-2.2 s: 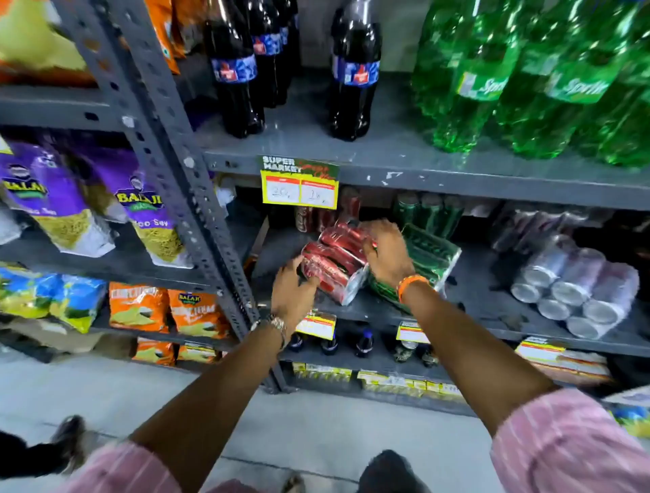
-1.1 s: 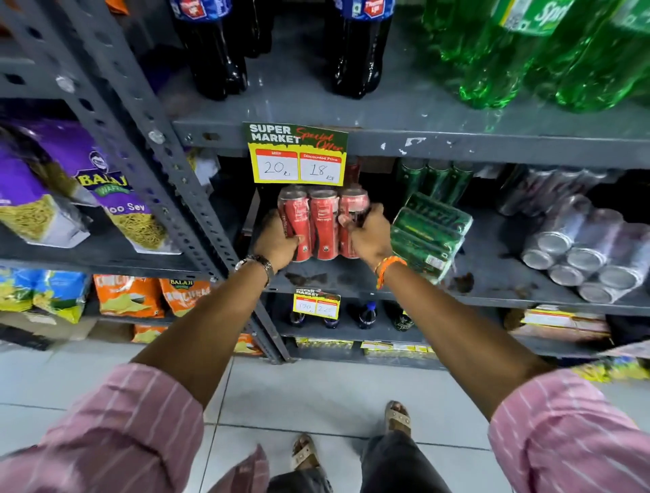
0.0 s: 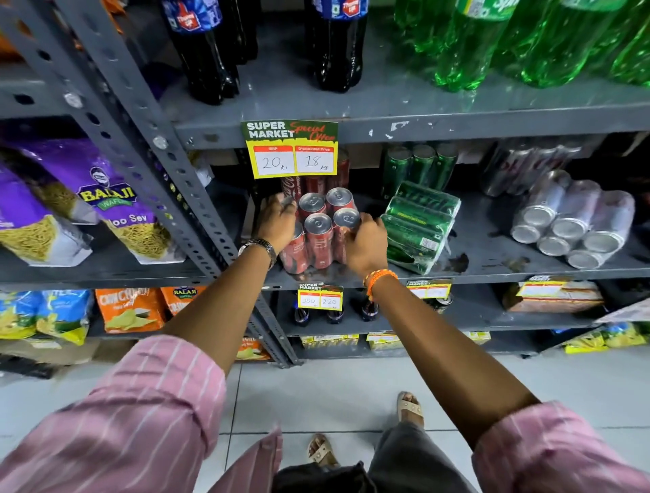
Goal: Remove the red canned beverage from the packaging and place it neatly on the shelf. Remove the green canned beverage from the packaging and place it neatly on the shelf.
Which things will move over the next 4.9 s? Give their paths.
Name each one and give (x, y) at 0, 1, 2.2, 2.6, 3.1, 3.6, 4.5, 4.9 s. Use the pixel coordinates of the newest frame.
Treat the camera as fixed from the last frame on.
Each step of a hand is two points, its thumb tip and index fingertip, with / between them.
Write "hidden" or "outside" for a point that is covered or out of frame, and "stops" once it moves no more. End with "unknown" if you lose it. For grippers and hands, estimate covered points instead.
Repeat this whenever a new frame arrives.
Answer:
six-pack of red Coca-Cola cans: (319, 230) (314, 232) (312, 231) (303, 234) stops
six-pack of green Sprite cans: (417, 226) (417, 226) (417, 226) (428, 223) (429, 223) (448, 212) (453, 223) (455, 222)
left hand: (292, 202)/(290, 202) (325, 193)/(326, 187) (289, 227)/(286, 236) (403, 252)/(392, 228) (421, 225)/(416, 230) (433, 228)/(409, 215) (427, 197)/(415, 185) (423, 217)/(418, 208)
right hand: (347, 229)/(356, 224) (317, 247)/(320, 224) (369, 197)/(367, 192) (456, 186)/(454, 186) (409, 192)/(413, 189) (455, 198)/(462, 194) (480, 231)/(491, 208) (486, 211)/(481, 196)

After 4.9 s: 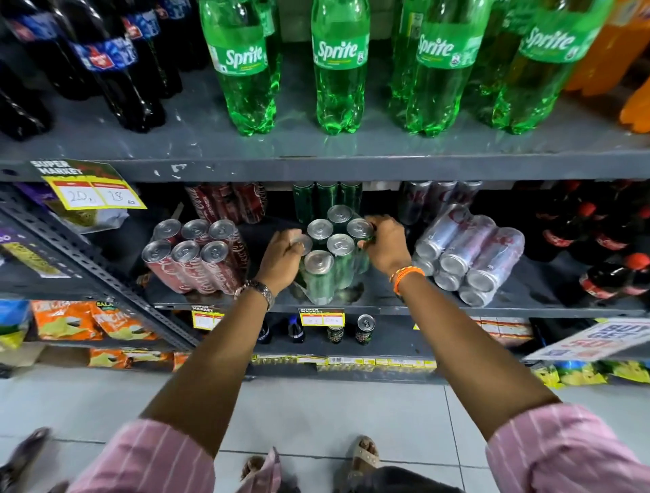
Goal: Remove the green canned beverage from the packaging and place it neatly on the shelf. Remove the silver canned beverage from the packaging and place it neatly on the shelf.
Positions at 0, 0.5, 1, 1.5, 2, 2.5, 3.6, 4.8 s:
six-pack of green Sprite cans: (332, 253) (331, 255) (330, 254) (320, 254) stops
left hand: (298, 247)/(301, 237) (304, 230)/(304, 218) (315, 217)/(326, 214) (286, 249)/(283, 244) (285, 250)/(283, 241) (400, 225)/(388, 207) (437, 262)/(420, 240) (444, 251)/(440, 232)
right hand: (365, 244)/(365, 228) (354, 250)/(354, 239) (334, 273)/(353, 255) (366, 238)/(357, 223) (362, 238)/(351, 224) (515, 241)/(516, 238) (487, 261)/(506, 252) (494, 240)/(496, 231)

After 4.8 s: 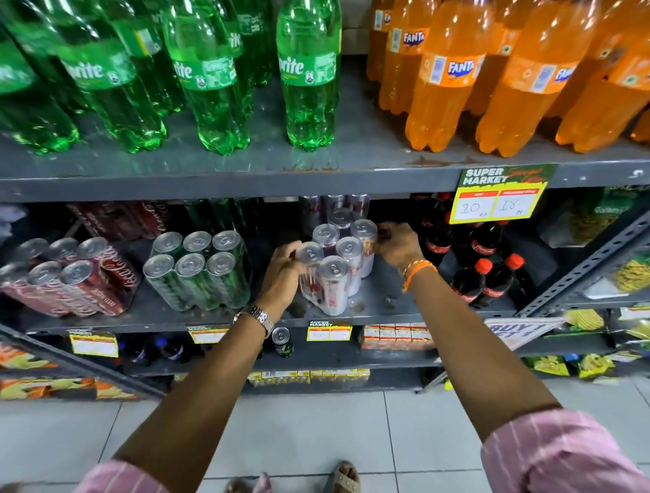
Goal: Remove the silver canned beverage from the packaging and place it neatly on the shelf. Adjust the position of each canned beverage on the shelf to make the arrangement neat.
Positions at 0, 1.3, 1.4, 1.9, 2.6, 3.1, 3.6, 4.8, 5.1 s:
left hand: (305, 262)/(308, 243) (309, 277)/(298, 255) (313, 287)/(300, 263) (328, 296)/(308, 275) (318, 300)/(298, 272) (169, 294)/(140, 274) (165, 290)/(160, 283) (17, 315)/outside (30, 311)/(29, 306)
right hand: (368, 248)/(373, 239) (388, 256)/(388, 254) (377, 272)/(383, 267) (363, 285)/(375, 271) (358, 286)/(380, 263) (220, 291)/(242, 268) (223, 288)/(233, 278) (94, 304)/(114, 278) (78, 301)/(102, 281)

